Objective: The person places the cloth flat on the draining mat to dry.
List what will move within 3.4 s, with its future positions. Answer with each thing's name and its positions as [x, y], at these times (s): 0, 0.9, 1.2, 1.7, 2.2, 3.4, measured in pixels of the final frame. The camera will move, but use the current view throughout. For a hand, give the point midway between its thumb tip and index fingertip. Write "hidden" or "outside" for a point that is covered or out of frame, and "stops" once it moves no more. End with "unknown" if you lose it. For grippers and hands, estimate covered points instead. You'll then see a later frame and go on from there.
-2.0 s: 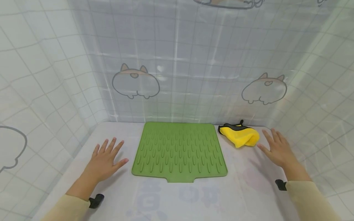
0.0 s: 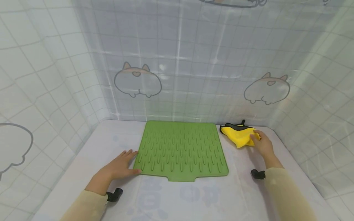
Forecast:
yellow cloth with black trim: [240, 135] [239, 136] [239, 135] [239, 134] [238, 129] [220, 126]
right hand: [250, 133] [248, 133] [247, 132] [247, 129] [246, 123] [227, 105]

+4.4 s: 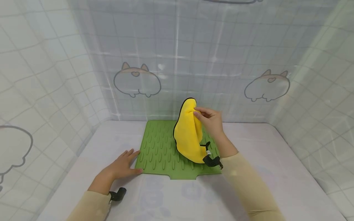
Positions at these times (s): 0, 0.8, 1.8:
yellow cloth with black trim: [189, 133] [182, 146] [183, 148]
right hand: [190, 111] [174, 126] [183, 130]

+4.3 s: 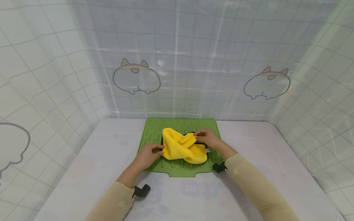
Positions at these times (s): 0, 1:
yellow cloth with black trim: [183, 147] [182, 138]
left hand: [159, 152] [150, 136]
right hand: [190, 137] [200, 117]

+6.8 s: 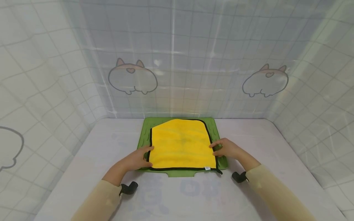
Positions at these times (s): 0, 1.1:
left hand: [148, 157] [149, 137]
right hand: [207, 153] [202, 133]

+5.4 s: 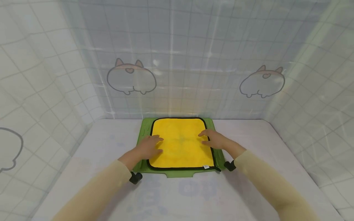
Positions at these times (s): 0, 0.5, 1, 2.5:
left hand: [158, 146] [157, 158] [154, 158] [161, 132]
right hand: [196, 141] [197, 157] [199, 158] [189, 128]

